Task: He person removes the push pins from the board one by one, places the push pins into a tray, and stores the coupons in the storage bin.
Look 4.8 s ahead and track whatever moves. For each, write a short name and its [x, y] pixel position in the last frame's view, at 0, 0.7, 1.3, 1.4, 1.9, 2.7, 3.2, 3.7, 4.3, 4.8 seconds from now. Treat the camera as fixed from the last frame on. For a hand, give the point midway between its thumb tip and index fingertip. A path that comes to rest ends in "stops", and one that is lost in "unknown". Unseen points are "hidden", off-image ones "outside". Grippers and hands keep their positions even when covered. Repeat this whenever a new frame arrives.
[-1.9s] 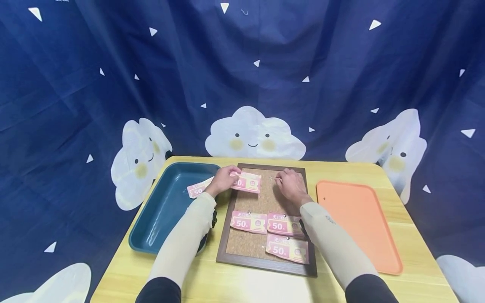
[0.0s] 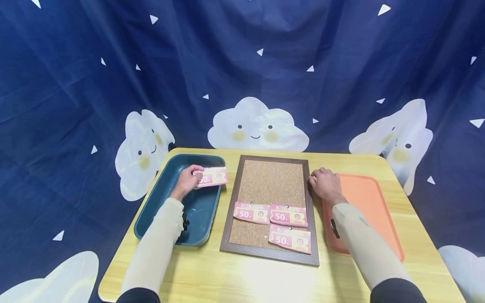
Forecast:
pink 50 coupon: [211, 177] [208, 179] [208, 182] [208, 183] stops
small pale push pin: [310, 178] [321, 180] [322, 183] [323, 184] [326, 188] [326, 190] [325, 190] hidden hidden hidden
left hand: [200, 172] [191, 176] [190, 179] [190, 180] [191, 184] [192, 185] [191, 184] [191, 179] [197, 176] [205, 176]
right hand: [310, 178] [322, 179] [325, 181] [326, 182] [328, 185] [329, 188] [328, 187] [324, 184] [318, 183] [316, 184]

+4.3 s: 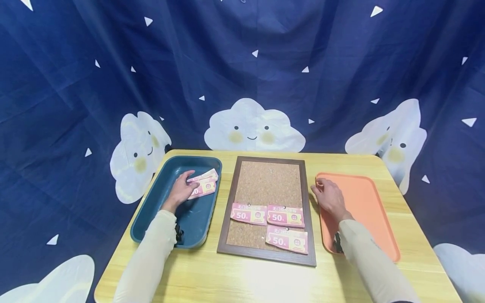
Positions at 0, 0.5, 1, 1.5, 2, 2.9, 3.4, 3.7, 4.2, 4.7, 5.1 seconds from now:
left hand: [194, 178] [201, 177] [210, 177] [213, 175] [223, 174] [241, 179] [249, 187] [252, 189] [258, 196] [266, 206] [271, 211]
right hand: [315, 183] [312, 184] [305, 185] [303, 187] [298, 187] [293, 191] [291, 194] [290, 195] [287, 198] [285, 204] [283, 206]

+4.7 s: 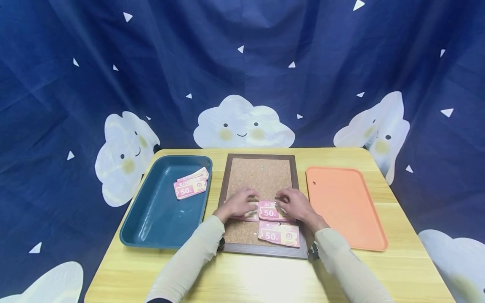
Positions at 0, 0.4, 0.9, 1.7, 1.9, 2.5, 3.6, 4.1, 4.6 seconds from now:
left hand: [258, 203] [262, 207] stops

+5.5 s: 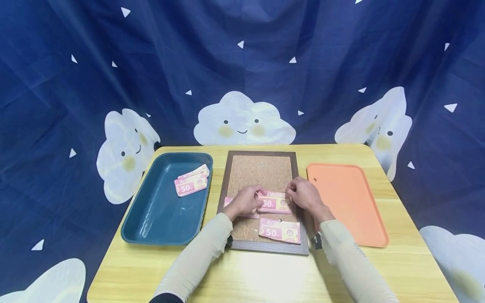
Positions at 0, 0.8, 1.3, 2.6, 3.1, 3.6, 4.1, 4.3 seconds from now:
pink 50 coupon: [274, 202] [264, 191] [256, 186] [238, 172] [226, 170] [218, 170] [207, 170] [201, 172]
dark push pin: [286, 191] [298, 187] [302, 187] [309, 189] [311, 188] [311, 188] [315, 189] [316, 189]
left hand: [263, 200] [250, 187] [243, 182] [222, 167] [211, 166] [202, 166] [190, 167] [185, 170]
right hand: [287, 191] [299, 187] [303, 187] [311, 187] [313, 187] [313, 186] [316, 187] [318, 188]

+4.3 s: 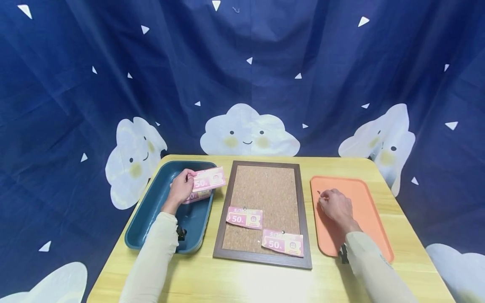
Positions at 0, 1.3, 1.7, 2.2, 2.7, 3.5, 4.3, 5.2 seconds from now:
pink 50 coupon: [207, 179] [193, 192] [193, 194] [193, 197] [195, 196] [199, 188] stops
left hand: [191, 177] [178, 193] [178, 195] [180, 198] [181, 199] [183, 190] [192, 188] [200, 187]
right hand: [322, 199] [323, 200] [323, 201] [326, 200] [327, 203] [324, 197] [316, 191] [306, 190]

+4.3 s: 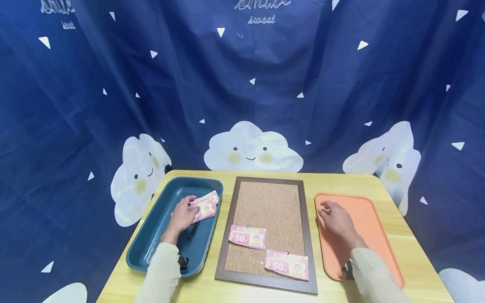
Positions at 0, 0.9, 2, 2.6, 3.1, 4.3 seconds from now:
left hand: [195, 203] [203, 202] [217, 200] [226, 205] [230, 209] [237, 217]
right hand: [320, 207] [310, 206] [297, 208] [291, 208] [284, 210] [264, 217]

